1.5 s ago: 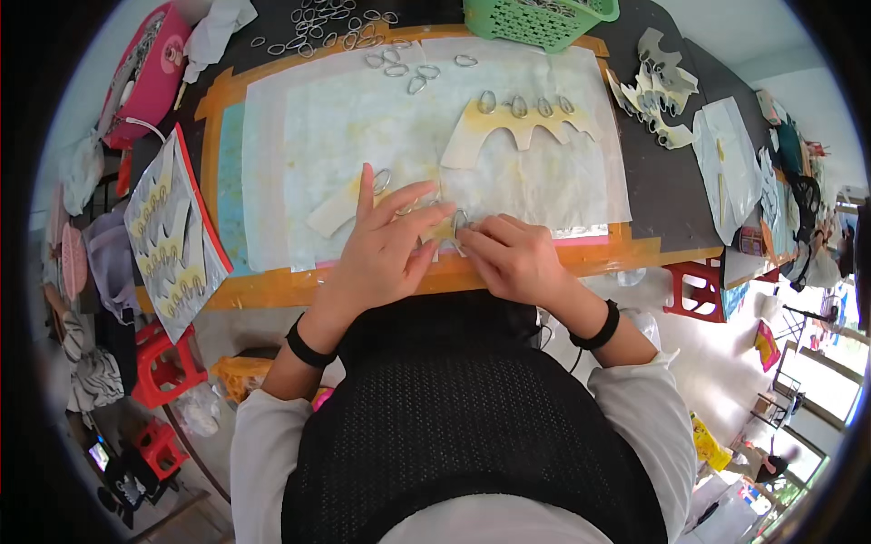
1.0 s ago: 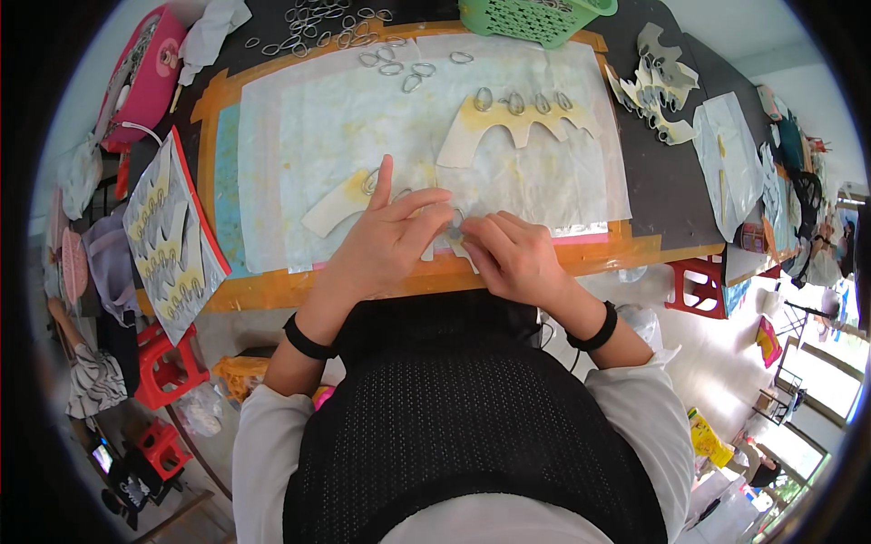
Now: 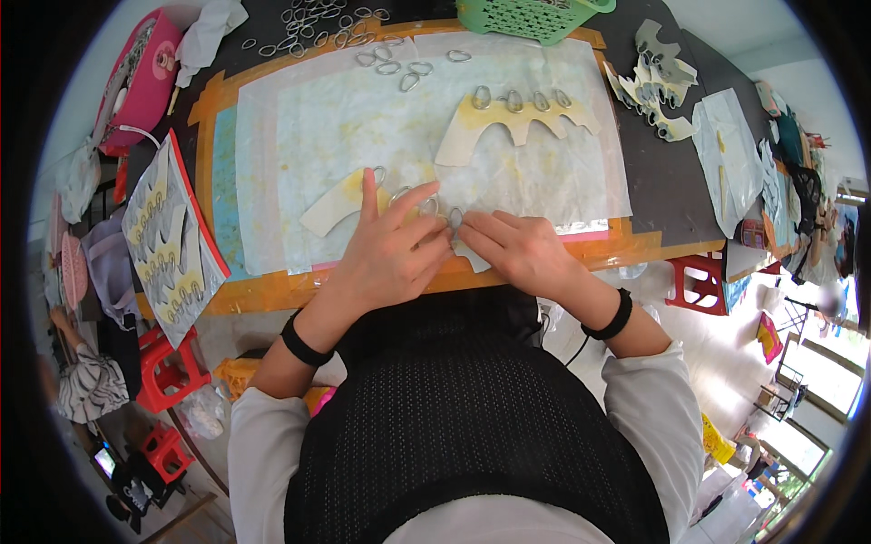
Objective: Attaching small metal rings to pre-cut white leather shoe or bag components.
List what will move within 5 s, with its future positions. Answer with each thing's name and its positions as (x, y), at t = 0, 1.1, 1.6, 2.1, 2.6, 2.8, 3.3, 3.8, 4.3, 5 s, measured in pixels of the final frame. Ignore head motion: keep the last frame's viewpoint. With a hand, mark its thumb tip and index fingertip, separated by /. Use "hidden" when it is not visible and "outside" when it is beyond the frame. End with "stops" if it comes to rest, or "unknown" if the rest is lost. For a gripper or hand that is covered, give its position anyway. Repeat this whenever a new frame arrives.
white leather cutout with metal rings: (408, 212) (411, 208) (419, 272) (417, 247) (407, 218) (407, 224) (408, 221) (396, 220) (383, 214) (408, 241)
left hand: (440, 249)/(443, 240) (436, 231)/(441, 194) (431, 276)/(418, 270) (378, 224)/(384, 229) (431, 239)/(436, 236) (427, 240)/(432, 231) (410, 242)/(425, 226) (391, 227)/(391, 198) (396, 227)/(378, 189) (418, 247)/(403, 208)
right hand: (483, 250)/(472, 233) (465, 239)/(468, 224) (469, 246)/(448, 206) (455, 259)/(442, 247) (445, 265)/(441, 258) (439, 256)/(438, 251) (451, 250)/(444, 245) (452, 227)/(431, 195) (421, 221)/(418, 204) (449, 222)/(448, 221)

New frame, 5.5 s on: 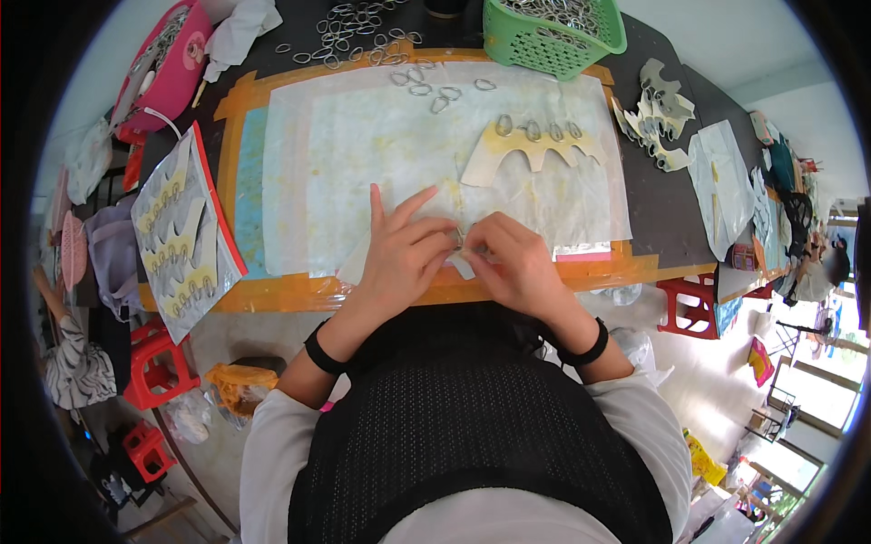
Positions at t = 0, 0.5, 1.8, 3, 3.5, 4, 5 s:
left hand: (443, 251)/(448, 245) (440, 262)/(445, 257) (441, 267)/(444, 262) (443, 262)/(444, 257) (439, 267)/(448, 253) (440, 265)/(446, 251) (432, 269)/(442, 262)
right hand: (474, 261)/(471, 247) (473, 256)/(460, 241) (468, 254)/(459, 249) (480, 266)/(469, 252) (474, 282)/(472, 266) (471, 284)/(455, 273) (475, 265)/(469, 258)

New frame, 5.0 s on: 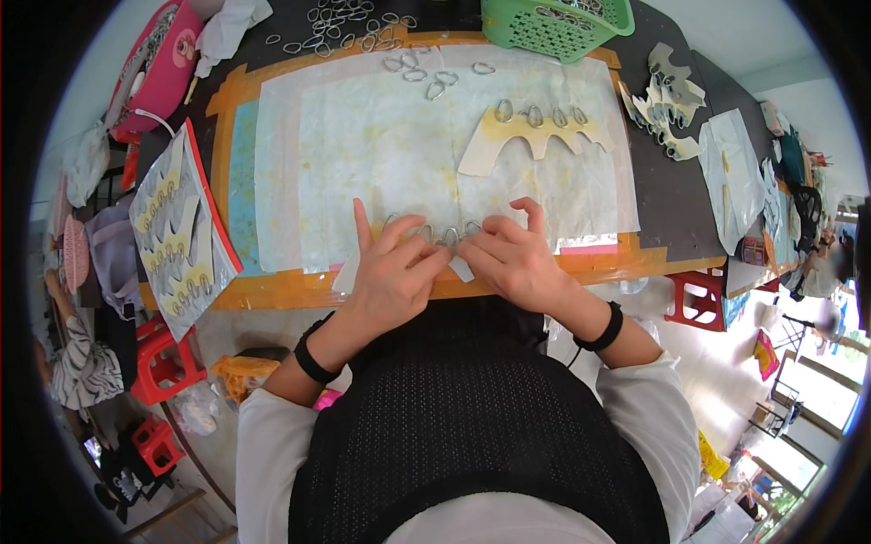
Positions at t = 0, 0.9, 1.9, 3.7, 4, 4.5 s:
white leather cutout with metal rings: (444, 248) (444, 248) (427, 247) (410, 233) (414, 228) (407, 236)
left hand: (431, 261)/(441, 254) (442, 251)/(437, 216) (392, 251)/(391, 250) (420, 251)/(417, 219) (410, 231)/(412, 209) (431, 249)/(429, 226)
right hand: (476, 258)/(469, 250) (466, 251)/(464, 230) (470, 257)/(472, 193) (445, 248)/(449, 250) (457, 240)/(450, 241) (446, 255)/(450, 262)

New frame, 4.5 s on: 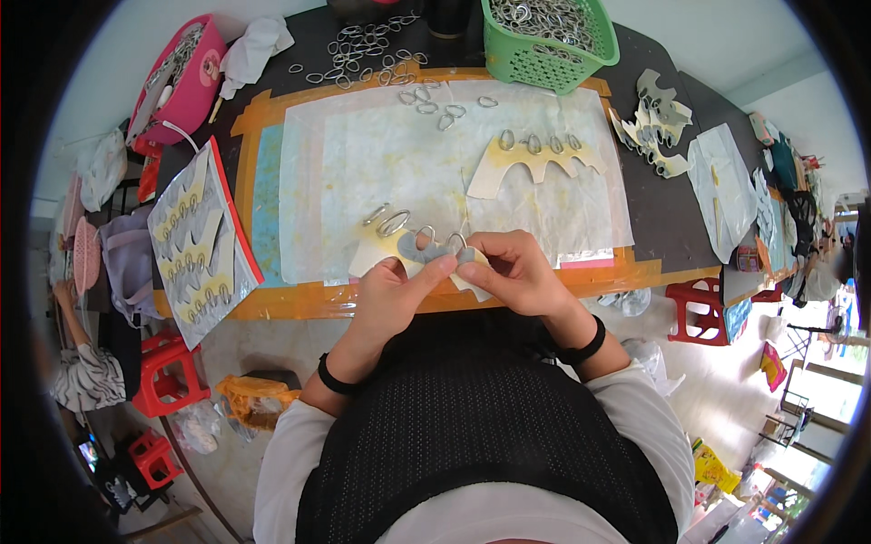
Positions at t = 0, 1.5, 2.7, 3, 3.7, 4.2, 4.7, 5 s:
white leather cutout with metal rings: (422, 252) (421, 243) (429, 258) (429, 264) (441, 265) stops
left hand: (443, 263)/(441, 244) (436, 257)/(440, 236) (408, 306)/(409, 250) (413, 279)/(407, 233) (433, 267)/(433, 257) (429, 269)/(426, 272) (431, 268)/(432, 265) (430, 268)/(433, 264)
right hand: (458, 267)/(461, 275) (464, 241)/(463, 209) (453, 252)/(454, 245) (448, 254)/(441, 246) (460, 272)/(453, 258) (455, 267)/(444, 253) (462, 268)/(449, 257) (460, 275)/(449, 254)

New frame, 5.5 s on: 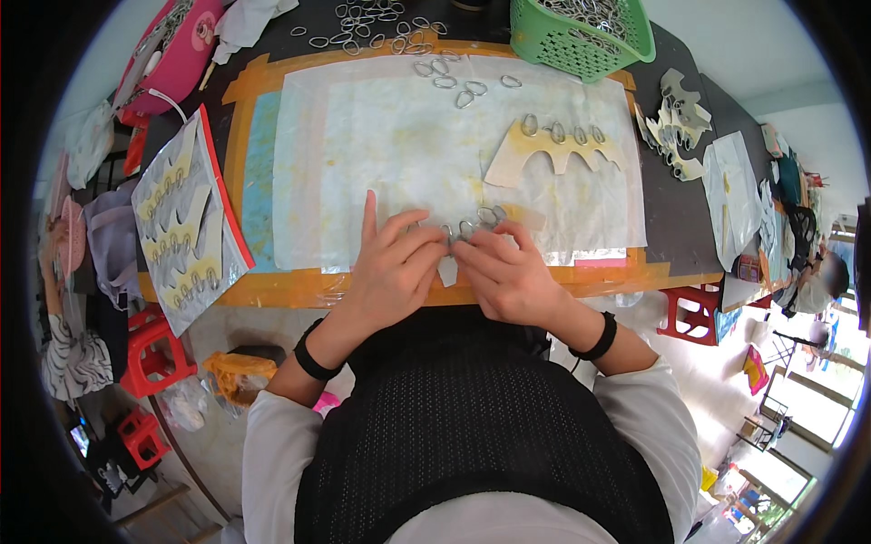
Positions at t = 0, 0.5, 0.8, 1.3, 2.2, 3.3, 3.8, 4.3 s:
left hand: (434, 260)/(437, 253) (434, 263)/(447, 249) (428, 263)/(440, 251) (428, 256)/(435, 247) (426, 248)/(441, 236) (434, 249)/(437, 216) (415, 255)/(428, 228) (424, 249)/(446, 235)
right hand: (475, 280)/(465, 260) (458, 285)/(452, 263) (472, 267)/(462, 243) (460, 264)/(454, 234) (468, 278)/(449, 251) (462, 276)/(452, 255) (462, 276)/(447, 249) (458, 282)/(448, 254)

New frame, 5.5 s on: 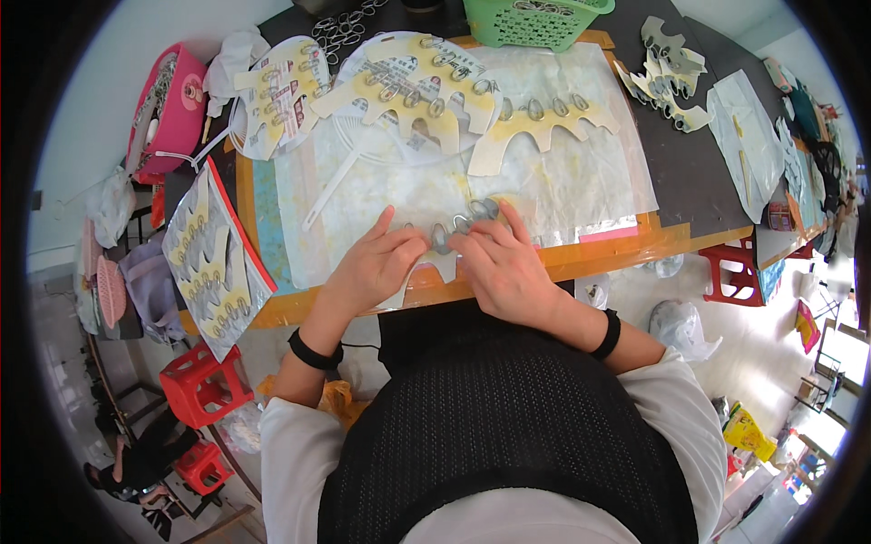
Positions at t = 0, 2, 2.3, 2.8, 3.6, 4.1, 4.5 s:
white leather cutout with metal rings: (441, 241) (447, 242) (433, 253) (432, 256) (418, 226) (418, 236) (417, 229)
left hand: (414, 256)/(416, 249) (422, 284)/(442, 260) (414, 281)/(430, 259) (407, 283)/(426, 262) (425, 263)/(427, 235) (425, 257)/(435, 234) (411, 239)/(427, 233)
right hand: (469, 266)/(453, 242) (488, 196)/(481, 180) (444, 248)/(443, 233) (437, 243)/(423, 193) (424, 236)/(431, 150) (466, 224)/(428, 185) (432, 252)/(435, 254)

